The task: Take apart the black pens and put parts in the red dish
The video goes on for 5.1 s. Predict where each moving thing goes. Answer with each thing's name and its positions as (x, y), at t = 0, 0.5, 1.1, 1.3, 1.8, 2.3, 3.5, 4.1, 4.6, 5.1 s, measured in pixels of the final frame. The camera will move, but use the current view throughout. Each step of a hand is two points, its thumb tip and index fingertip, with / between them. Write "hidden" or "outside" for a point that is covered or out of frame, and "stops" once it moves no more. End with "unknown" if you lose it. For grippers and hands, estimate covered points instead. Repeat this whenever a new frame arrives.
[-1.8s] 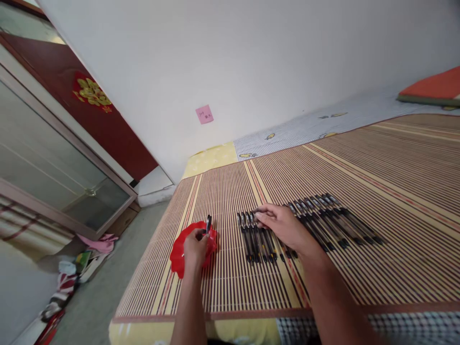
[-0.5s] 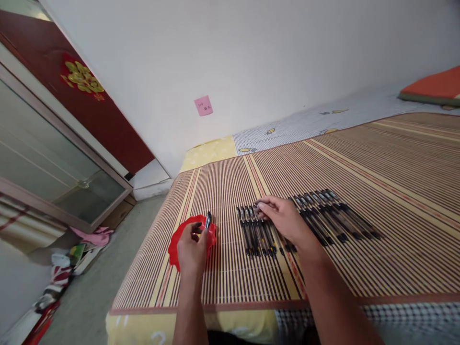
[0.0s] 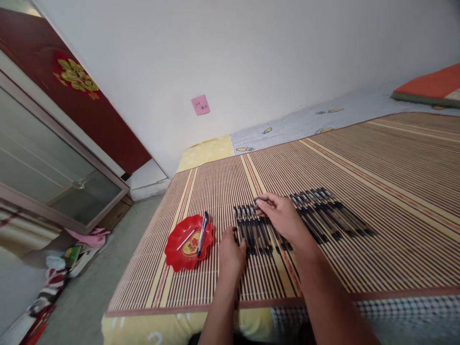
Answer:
black pen barrel: (241, 237) (240, 237) (230, 230) (236, 231) (235, 227) (225, 227) (232, 233) (239, 234) (240, 234) (238, 239)
thin black pen refill: hidden hidden hidden hidden hidden (258, 214) (254, 211) (259, 203) (258, 205) (244, 217)
left hand: (242, 240)/(238, 228) (239, 240)/(237, 232) (232, 236)/(230, 233) (240, 235)/(236, 231) (239, 233)/(234, 232) (235, 229)/(235, 235) (234, 224)/(243, 232) (243, 226)/(248, 226) (244, 229)/(248, 225) (242, 226)/(246, 233)
right hand: (256, 200)/(254, 201) (256, 201)/(255, 204) (258, 200)/(257, 203) (259, 200)/(257, 202) (259, 199)/(256, 202) (257, 202)/(253, 204) (263, 192)/(263, 194) (277, 184)/(277, 186) (271, 188)/(269, 188) (245, 209)/(243, 210)

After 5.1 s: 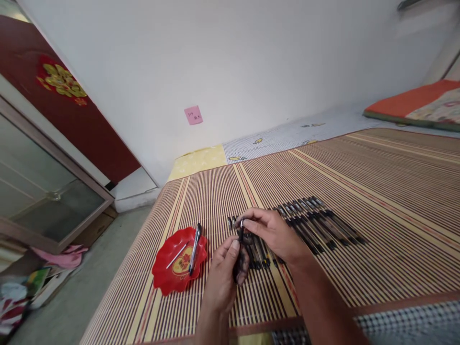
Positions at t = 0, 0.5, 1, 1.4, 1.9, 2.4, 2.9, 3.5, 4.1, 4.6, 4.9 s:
black pen barrel: (238, 257) (242, 256) (243, 256) (242, 254) (242, 254) (240, 253) (194, 239) (157, 256) (170, 253) (209, 247) (227, 244)
clear and black pen cap: (230, 223) (230, 223) (230, 223) (230, 223) (230, 223) (230, 223) (230, 223) (230, 223) (238, 220) (248, 217) (248, 218)
left hand: (240, 240)/(243, 247) (244, 240)/(246, 249) (246, 239)/(247, 248) (244, 239)/(245, 248) (244, 239)/(246, 248) (242, 239)/(246, 244) (206, 236)/(203, 231) (171, 240)/(173, 238) (183, 237)/(186, 235) (219, 241)/(221, 237) (232, 243)/(235, 239)
right hand: (243, 221)/(240, 222) (245, 220)/(240, 224) (246, 219)/(239, 223) (247, 214)/(242, 219) (244, 221)/(242, 222) (240, 223)/(243, 227) (237, 218)/(228, 219) (231, 230)/(228, 232) (227, 245)/(222, 243) (254, 210)/(255, 206) (255, 208)/(255, 205)

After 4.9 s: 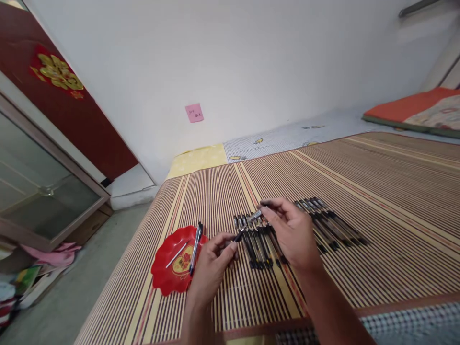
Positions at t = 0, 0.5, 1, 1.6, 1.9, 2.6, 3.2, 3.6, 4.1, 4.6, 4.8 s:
black pen barrel: (234, 243) (233, 245) (220, 240) (196, 244) (196, 243) (197, 244) (195, 250) stops
black pen barrel: hidden hidden (248, 251) (248, 251) (248, 251) (248, 251) (248, 251) (248, 251) (235, 248) (231, 241) (229, 239)
clear and black pen cap: (254, 217) (242, 232) (225, 224) (199, 231) stops
left hand: (236, 242)/(239, 238) (243, 244)/(237, 238) (223, 239)/(222, 236) (199, 244)/(198, 239) (199, 244)/(197, 239) (201, 249)/(197, 242) (194, 237)/(190, 235) (224, 240)/(226, 237) (241, 250)/(234, 251) (233, 248)/(231, 250) (231, 245)/(229, 247)
right hand: (262, 207)/(260, 203) (245, 222)/(242, 220) (251, 215)/(248, 210) (250, 219)/(246, 219) (249, 219)/(246, 221) (249, 221)/(246, 220) (256, 227)/(250, 228) (251, 246)/(246, 250) (250, 247)/(251, 249) (250, 245)/(249, 248) (246, 249)/(246, 253)

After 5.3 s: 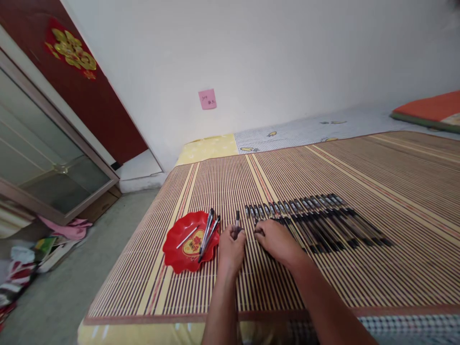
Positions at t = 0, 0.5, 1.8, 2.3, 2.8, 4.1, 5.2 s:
black pen barrel: (237, 225) (238, 226) (239, 227) (236, 225) (227, 222) (248, 226) (250, 233)
thin black pen refill: hidden hidden (256, 250) (248, 253) (244, 252) (264, 225) (276, 207)
left hand: (245, 231)/(243, 233) (244, 231)/(242, 236) (246, 233)/(243, 237) (244, 229)/(240, 235) (235, 224)/(233, 228) (259, 233)/(259, 236) (253, 231)/(261, 229)
right hand: (257, 236)/(257, 240) (259, 230)/(253, 226) (258, 231)/(252, 231) (256, 263)/(256, 258) (257, 256)/(255, 255) (263, 206)/(262, 210) (298, 186)/(294, 186)

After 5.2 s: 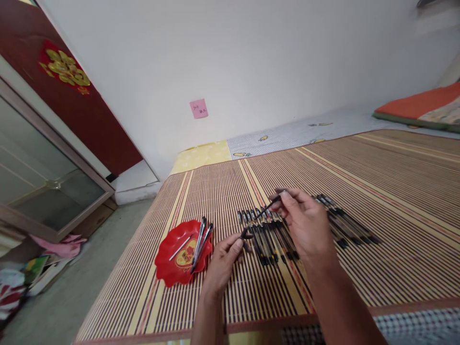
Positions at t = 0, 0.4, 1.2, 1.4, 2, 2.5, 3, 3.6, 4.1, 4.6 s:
black pen barrel: (239, 241) (239, 244) (236, 248) (239, 248) (242, 249) (242, 249) (242, 249) (241, 246) (196, 236) (201, 232)
thin black pen refill: (262, 213) (260, 215) (240, 223) (244, 223) (248, 223) (248, 223) (248, 225) (247, 226) hidden hidden
left hand: (243, 238)/(252, 235) (245, 241)/(252, 238) (239, 237)/(243, 235) (242, 239)/(247, 238) (247, 241)/(250, 241) (246, 241)/(250, 240) (247, 242)/(251, 239) (247, 242)/(250, 235) (199, 227)/(200, 222) (203, 227)/(205, 221)
right hand: (281, 192)/(279, 191) (279, 194)/(274, 192) (254, 209)/(244, 205) (249, 214)/(241, 210) (250, 212)/(246, 216) (249, 216)/(246, 216) (246, 217)/(247, 221) (245, 215)/(246, 222) (245, 224)/(238, 219) (242, 243)/(235, 242)

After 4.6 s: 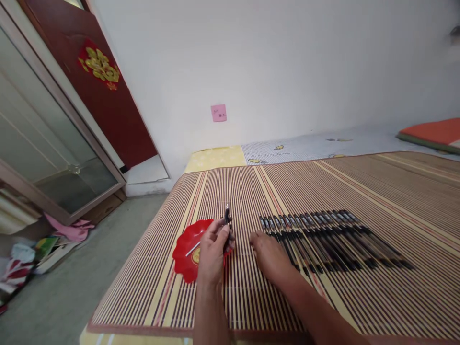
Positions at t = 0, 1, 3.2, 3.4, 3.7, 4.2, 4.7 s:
black pen barrel: (226, 230) (258, 238) hidden (213, 238) (215, 230) (206, 234) (205, 234)
clear and black pen cap: (263, 220) (277, 216) hidden (217, 225) (217, 224) (209, 221) (208, 222)
left hand: (229, 225)/(229, 220) (263, 236)/(264, 232) unknown
right hand: (260, 248)/(251, 246) (279, 215)/(278, 209) (280, 218)/(276, 219) (282, 217)/(278, 219) stops

